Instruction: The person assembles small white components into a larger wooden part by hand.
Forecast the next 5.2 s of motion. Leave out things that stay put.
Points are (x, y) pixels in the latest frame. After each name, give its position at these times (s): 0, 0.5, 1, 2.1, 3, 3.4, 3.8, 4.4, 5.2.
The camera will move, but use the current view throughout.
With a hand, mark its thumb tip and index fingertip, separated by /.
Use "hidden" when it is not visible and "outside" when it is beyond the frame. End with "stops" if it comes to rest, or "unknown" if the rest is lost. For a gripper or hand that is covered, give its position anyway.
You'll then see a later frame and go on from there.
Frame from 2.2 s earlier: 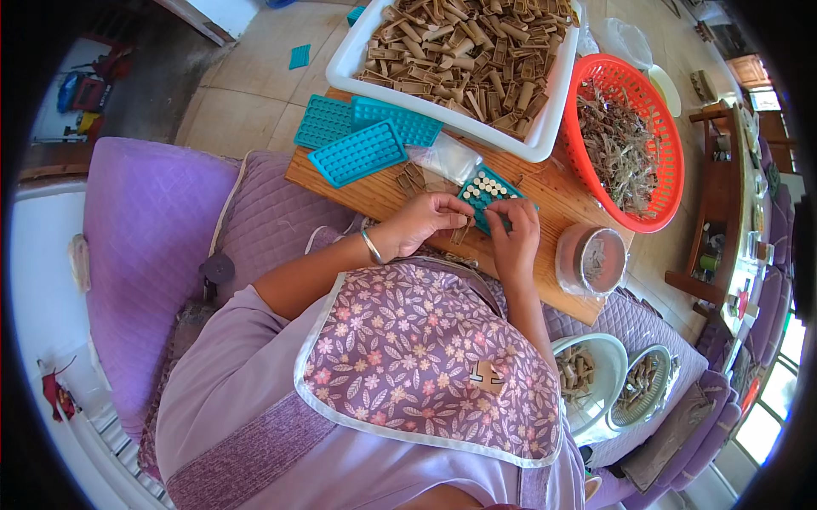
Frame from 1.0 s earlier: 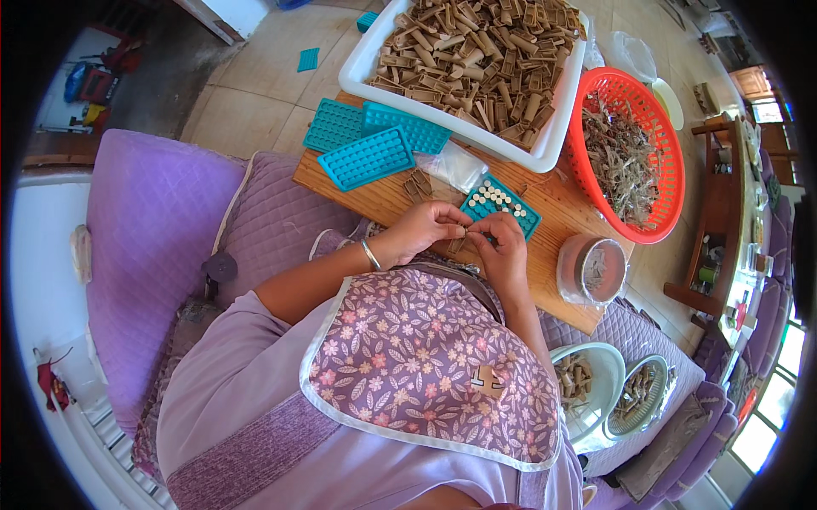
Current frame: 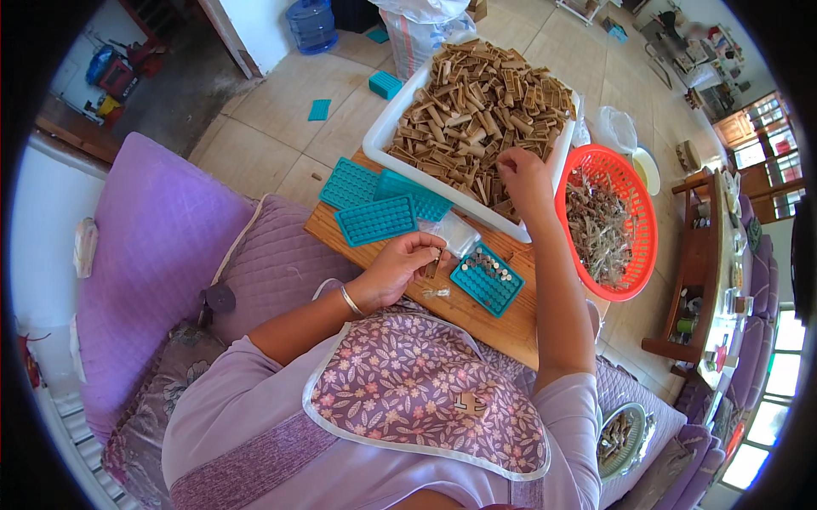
brown plastic casing half with LED: (433, 264) (418, 256) (424, 246) (488, 249) (500, 281) (485, 299) (477, 287) (479, 306) (484, 310)
brown plastic casing cover: hidden hidden (476, 165) (500, 251) (503, 280) (486, 298) (479, 287) (480, 305) (484, 309)
small white button cell: (437, 252) hidden hidden (489, 237) hidden hidden hidden hidden hidden
left hand: (433, 251)/(442, 249) (417, 242)/(426, 238) (423, 227)/(432, 223) (490, 243)/(495, 226) (490, 286)/(503, 266) (478, 298)/(485, 284) (470, 276)/(483, 267) (472, 295)/(484, 282) (481, 297)/(493, 289)
right hand: (504, 166)/(503, 159) (471, 126)/(480, 121) (484, 173)/(489, 171) (500, 267)/(513, 247) (500, 291)/(509, 271) (481, 308)/(494, 291) (576, 312)/(583, 302) (573, 321)/(575, 314) (567, 317)/(574, 310)

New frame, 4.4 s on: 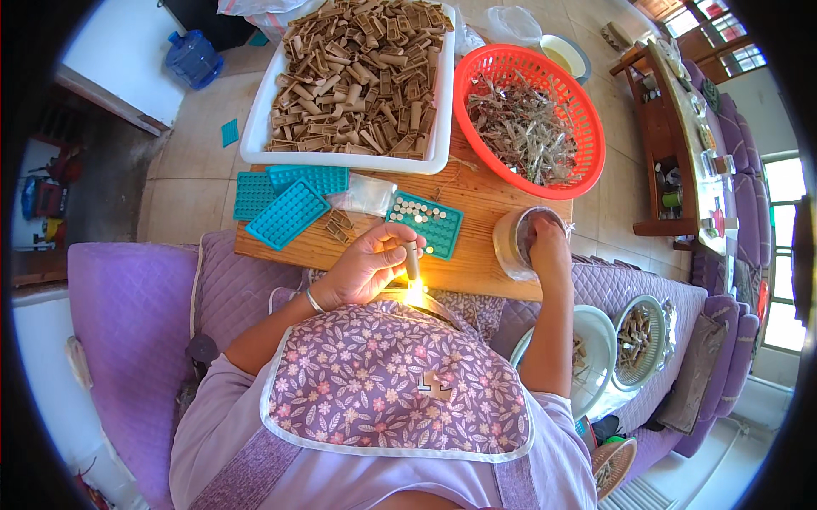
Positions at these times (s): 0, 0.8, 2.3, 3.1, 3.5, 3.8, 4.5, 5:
brown plastic casing half with LED: (412, 260) (423, 261) (424, 265) (423, 264) (424, 266) (422, 260) (482, 299) hidden
brown plastic casing cover: (412, 259) (423, 260) (424, 265) (423, 264) (424, 266) (422, 260) (482, 299) hidden
left hand: (399, 251)/(408, 234) (413, 249)/(426, 235) (420, 257)/(425, 239) (417, 254)/(423, 240) (417, 258)/(423, 243) (416, 250)/(422, 235) (425, 281)/(421, 261) (340, 240)/(334, 227)
right hand: (537, 235)/(537, 227) (520, 235)/(526, 225) (439, 255)/(441, 249) (440, 254)/(441, 250) (438, 258)/(440, 254) (432, 256)/(434, 248) (489, 307)/(493, 297) (539, 262)/(546, 249)

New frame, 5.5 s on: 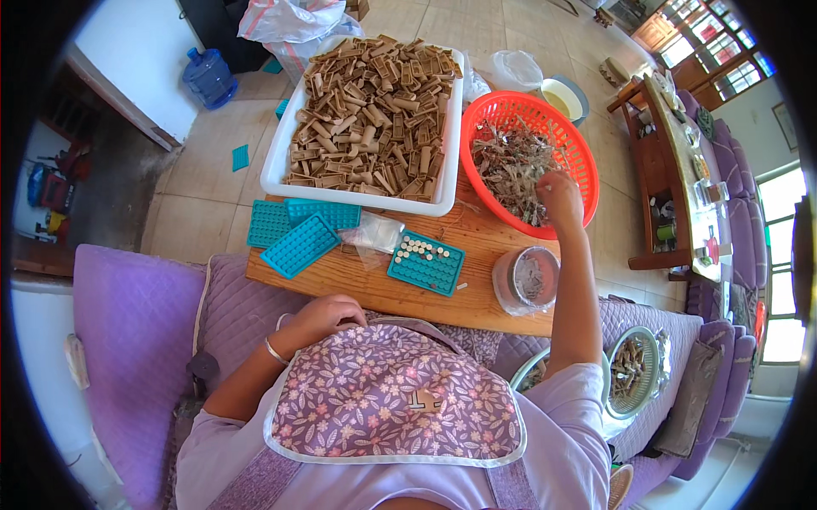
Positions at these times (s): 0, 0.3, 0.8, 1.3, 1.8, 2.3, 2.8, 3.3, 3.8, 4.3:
brown plastic casing half: hidden hidden hidden hidden hidden (420, 273) (417, 280) (405, 282) (405, 281) (394, 280)
small LED with wire leads: hidden (571, 149) (556, 191) (520, 211) (466, 241) (437, 275) (428, 282) (409, 281) (406, 277) (395, 277)
left hand: (356, 329)/(357, 322) (352, 332)/(364, 323) (384, 315)/(388, 300) (377, 305)/(380, 289) (427, 269)/(429, 252) (431, 282)/(430, 267) (425, 289)/(421, 270) (408, 287)/(412, 271) (404, 282)/(407, 266) (394, 274)/(400, 263)
right hand: (548, 191)/(544, 180) (576, 155)/(578, 153) (559, 178)/(559, 177) (534, 203)/(527, 190) (471, 243)/(469, 237) (443, 276)/(449, 273) (433, 287)/(436, 284) (422, 297)/(419, 286) (428, 296)/(428, 287) (443, 286)/(444, 273)

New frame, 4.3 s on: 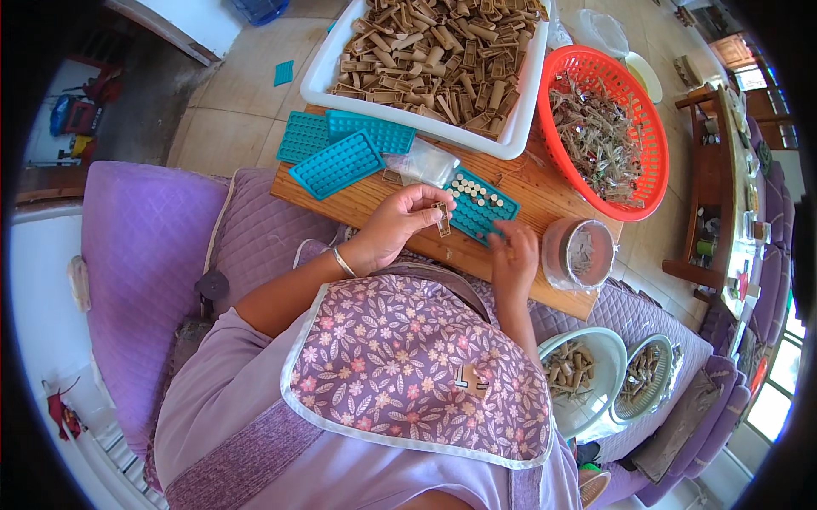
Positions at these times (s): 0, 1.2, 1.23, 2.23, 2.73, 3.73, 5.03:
brown plastic casing half: (442, 221) (444, 232) (445, 233) (426, 227) (428, 232) (406, 191) hidden
small LED with wire leads: (442, 217) (445, 229) (446, 230) (427, 224) hidden hidden hidden
small white button cell: hidden hidden hidden (442, 201) (432, 220) hidden hidden
left hand: (441, 213)/(450, 203) (448, 221)/(453, 215) (448, 222)/(453, 216) (427, 212)/(433, 205) (431, 221)/(438, 213) (399, 178)/(407, 170) (414, 188)/(419, 179)
right hand: (490, 238)/(495, 225) (486, 236)/(487, 229) (486, 237)/(487, 230) (455, 202)/(453, 195) (442, 222)/(446, 215) (444, 68)/(447, 63) (465, 65)/(477, 57)

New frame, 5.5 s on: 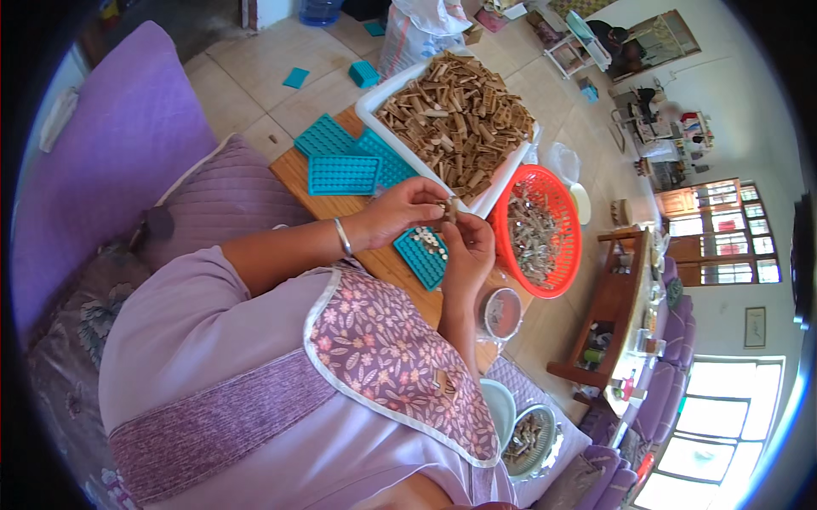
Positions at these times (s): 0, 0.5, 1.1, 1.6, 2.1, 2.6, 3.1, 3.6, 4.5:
brown plastic casing half: (446, 212) (448, 226) (458, 255) (431, 286) (414, 286) (438, 271) (424, 270) (426, 273) (459, 281)
small LED with wire leads: hidden hidden hidden hidden hidden hidden hidden (411, 290) (439, 303)
brown plastic casing cover: (451, 212) (451, 224) (460, 255) (433, 286) (416, 286) (439, 271) (425, 270) (426, 273) (459, 280)
left hand: (438, 209)/(445, 195) (450, 232)/(458, 213) (450, 262)/(462, 241) (423, 290)/(434, 273) (410, 289)/(421, 274) (433, 265)/(444, 257) (425, 254)/(435, 257) (426, 260)/(435, 260) (463, 267)/(470, 268)
right hand: (449, 224)/(460, 215) (448, 244)/(460, 237) (455, 271)/(469, 262) (426, 293)/(439, 281) (415, 296)/(427, 284) (456, 298)/(469, 291) (483, 319)/(483, 312) (483, 312)/(482, 308) (484, 287)/(486, 284)

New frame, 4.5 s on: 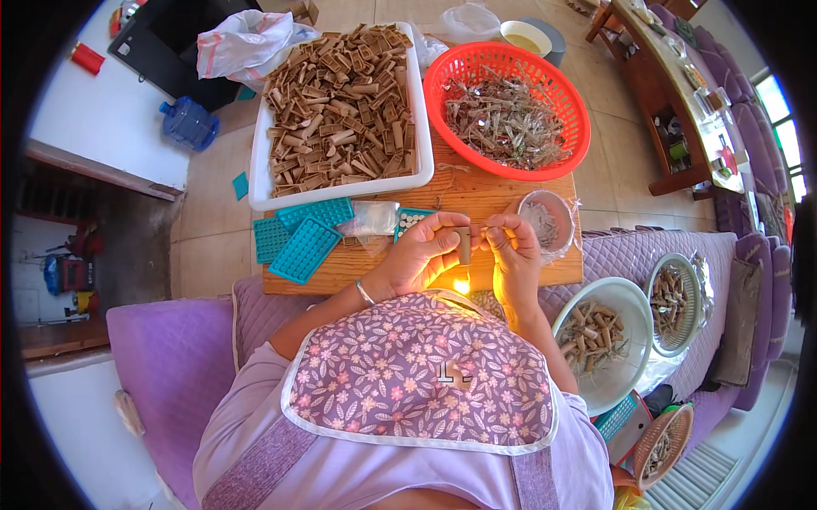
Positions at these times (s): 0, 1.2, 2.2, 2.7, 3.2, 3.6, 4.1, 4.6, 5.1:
small LED with wire leads: hidden hidden hidden hidden hidden hidden hidden (510, 164) (478, 205)
left hand: (454, 232)/(466, 222) (452, 237)/(459, 228) (456, 240)/(460, 223) (466, 255)/(470, 231) (364, 125)/(366, 126) (356, 121)/(358, 117) (413, 296)/(413, 289) (452, 238)/(454, 212) (471, 247)/(474, 229)
right hand: (492, 229)/(492, 224) (475, 248)/(479, 239) (472, 253)/(479, 229) (479, 261)/(487, 238) (618, 307)/(627, 297) (541, 139)/(543, 132) (529, 82)/(529, 79) (522, 159)/(523, 161) (496, 232)/(496, 214)

